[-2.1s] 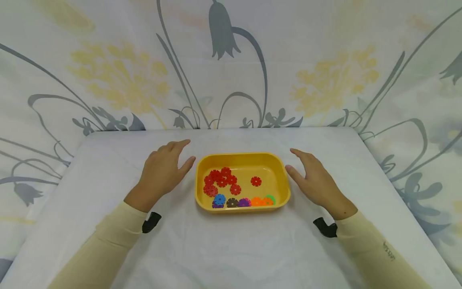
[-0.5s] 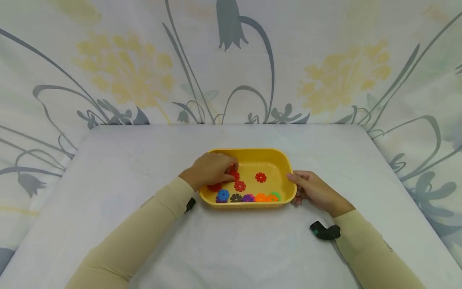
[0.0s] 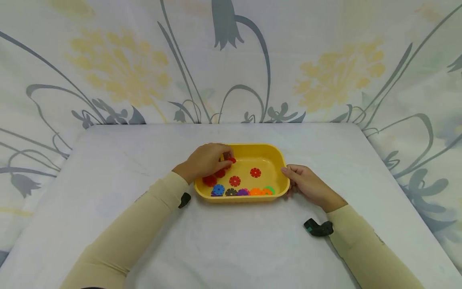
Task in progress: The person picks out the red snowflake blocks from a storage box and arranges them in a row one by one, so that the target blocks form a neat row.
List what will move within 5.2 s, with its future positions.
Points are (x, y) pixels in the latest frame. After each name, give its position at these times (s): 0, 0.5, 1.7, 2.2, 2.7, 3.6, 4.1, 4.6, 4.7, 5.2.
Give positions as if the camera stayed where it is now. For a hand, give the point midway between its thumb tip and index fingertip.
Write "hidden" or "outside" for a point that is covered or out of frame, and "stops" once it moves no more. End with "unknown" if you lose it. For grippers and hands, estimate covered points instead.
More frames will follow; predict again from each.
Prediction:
red snowflake block: (232, 161) (258, 170) (267, 217) (273, 222) stops
red snowflake block: (235, 181) (235, 181) (235, 181) (235, 181) (235, 181) (235, 181) (235, 177) (237, 174) (241, 169) (265, 192)
left hand: (234, 162) (260, 170) (272, 220) (276, 215) (273, 218) (242, 173) (237, 178) (238, 175) (240, 172) (261, 193)

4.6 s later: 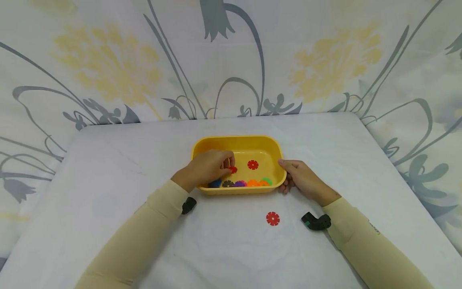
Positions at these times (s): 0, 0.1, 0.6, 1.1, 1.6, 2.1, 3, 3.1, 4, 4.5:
red snowflake block: (232, 169) (236, 164) (261, 186) (264, 221) (260, 218) stops
left hand: (235, 170) (237, 168) (257, 188) (265, 219) (260, 217) (260, 218) (238, 164) (234, 161) (227, 163) (229, 163)

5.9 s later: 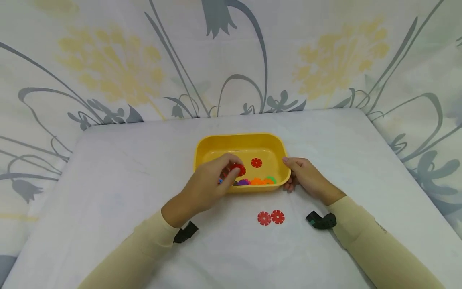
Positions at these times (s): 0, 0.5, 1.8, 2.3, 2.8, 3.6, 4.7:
red snowflake block: (239, 170) (245, 213) (250, 218) stops
left hand: (244, 171) (250, 215) (257, 219) (255, 218) (255, 219) (237, 166) (230, 170)

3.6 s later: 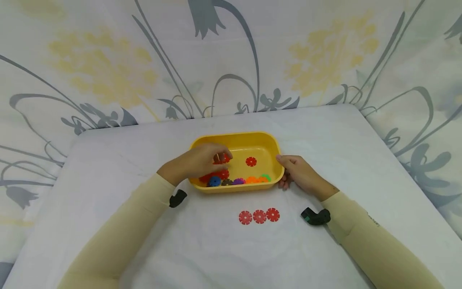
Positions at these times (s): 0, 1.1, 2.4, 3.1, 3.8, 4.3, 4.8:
red snowflake block: hidden (220, 166) (238, 206) (232, 218) stops
left hand: (231, 165) (225, 170) (238, 207) (236, 219) (235, 217) (241, 215) (225, 168)

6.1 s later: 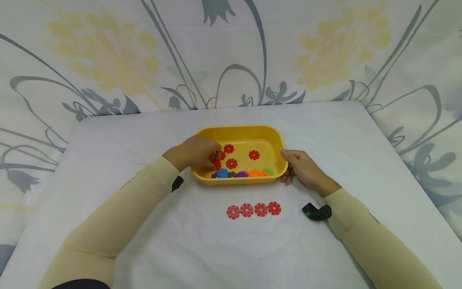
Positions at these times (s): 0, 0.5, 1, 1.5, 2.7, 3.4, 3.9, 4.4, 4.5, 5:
red snowflake block: (216, 164) (223, 150) (220, 155) (224, 200) (219, 212) stops
left hand: (218, 167) (226, 155) (224, 160) (226, 200) (225, 212) (231, 209) (232, 162) (226, 156) (225, 157) (225, 162)

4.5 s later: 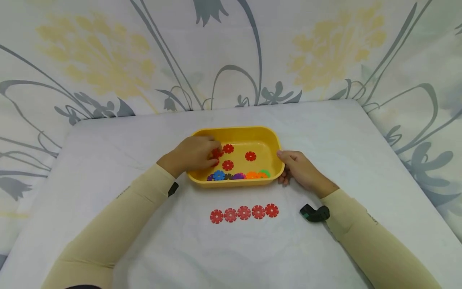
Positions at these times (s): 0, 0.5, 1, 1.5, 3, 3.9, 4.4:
red snowflake block: (214, 162) (215, 163) (217, 164) (216, 165) (215, 192) (207, 206) (200, 218)
left hand: (222, 159) (222, 164) (221, 166) (220, 167) (218, 194) (211, 206) (206, 215)

